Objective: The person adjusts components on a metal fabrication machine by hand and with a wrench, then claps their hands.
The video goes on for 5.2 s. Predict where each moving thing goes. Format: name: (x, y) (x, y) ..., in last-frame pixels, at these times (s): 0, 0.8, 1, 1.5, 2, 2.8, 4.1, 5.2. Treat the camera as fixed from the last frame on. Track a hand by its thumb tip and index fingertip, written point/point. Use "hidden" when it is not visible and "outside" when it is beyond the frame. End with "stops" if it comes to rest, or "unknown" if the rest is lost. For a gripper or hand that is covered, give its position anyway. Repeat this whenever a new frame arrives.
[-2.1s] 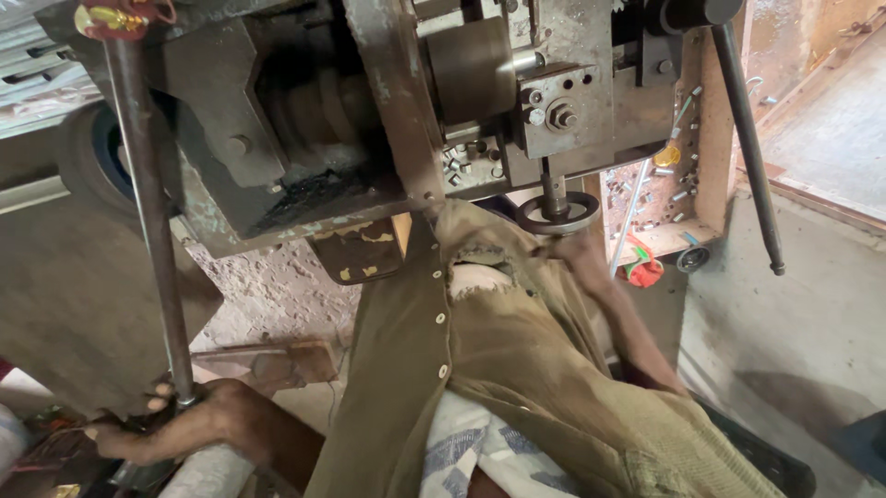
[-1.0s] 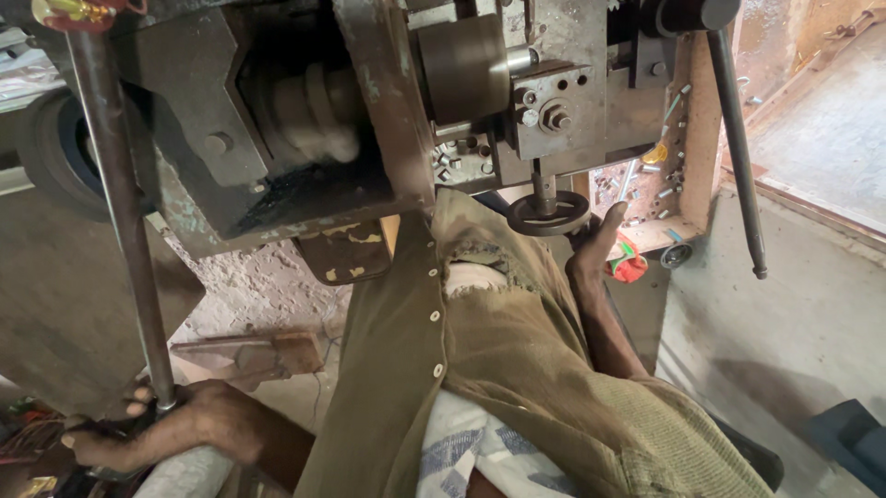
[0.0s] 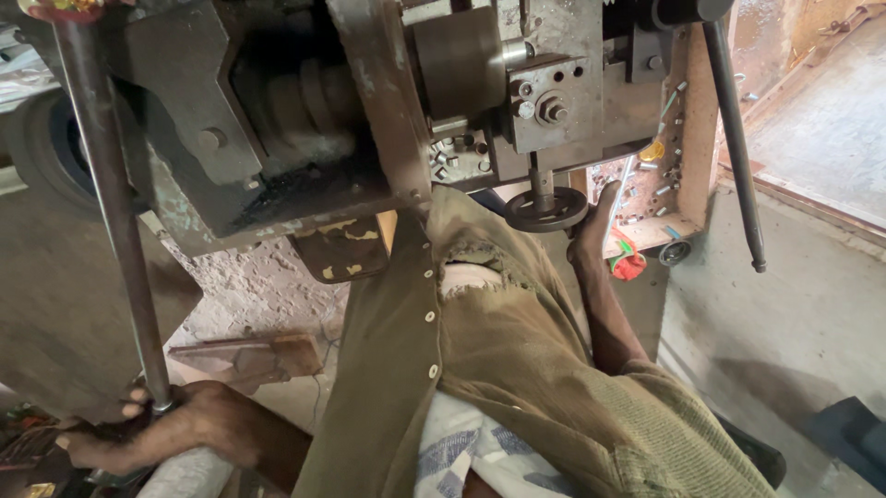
left hand: (68, 444)/(63, 408) (82, 436)/(66, 410) (95, 441)/(82, 414) (74, 441)/(70, 407) (74, 445)/(59, 412) (67, 448)/(65, 411) (118, 451)/(103, 415) (71, 443)/(57, 413)
right hand: (617, 188)/(561, 203) (559, 233)/(544, 238) (527, 220)/(529, 215) (549, 230)/(549, 213) (602, 202)/(566, 212) (618, 192)/(561, 202) (537, 212)/(536, 206) (610, 190)/(575, 216)

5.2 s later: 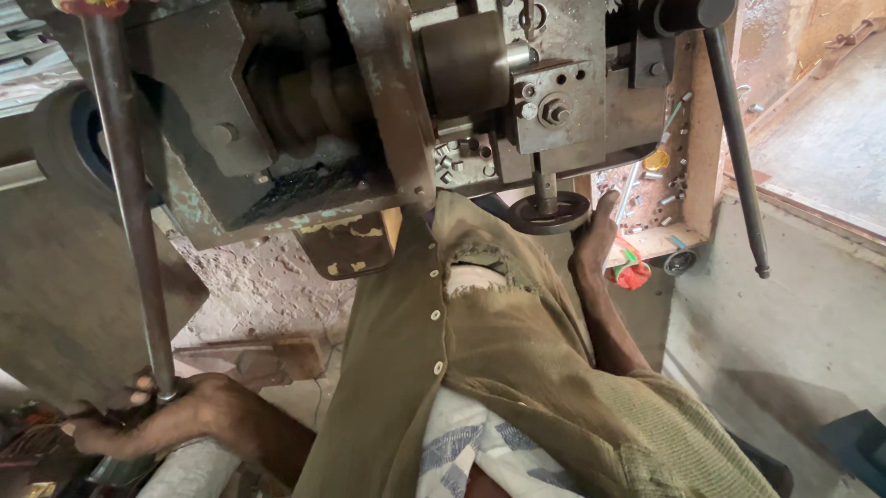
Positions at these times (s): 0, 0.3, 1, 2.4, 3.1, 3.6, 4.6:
right hand: (616, 196)/(582, 221) (619, 193)/(581, 224) (618, 187)/(564, 203) (567, 219)/(553, 212) (613, 195)/(575, 220) (616, 191)/(568, 199) (527, 240)/(524, 239)

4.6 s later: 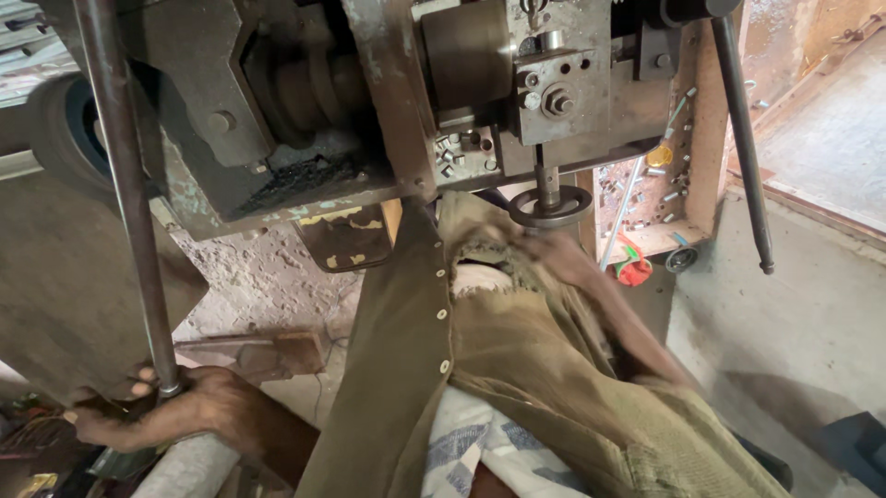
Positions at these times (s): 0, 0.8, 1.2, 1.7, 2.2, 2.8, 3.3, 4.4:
left hand: (84, 421)/(84, 392) (77, 417)/(67, 384) (78, 420)/(56, 392) (71, 419)/(69, 380) (75, 417)/(75, 384) (84, 422)/(72, 396) (80, 427)/(71, 389) (77, 424)/(91, 393)
right hand: (527, 236)/(524, 235) (533, 223)/(525, 215) (609, 195)/(571, 209) (615, 187)/(563, 198) (604, 199)/(561, 212) (528, 235)/(521, 236) (527, 235)/(527, 220) (619, 193)/(568, 199)

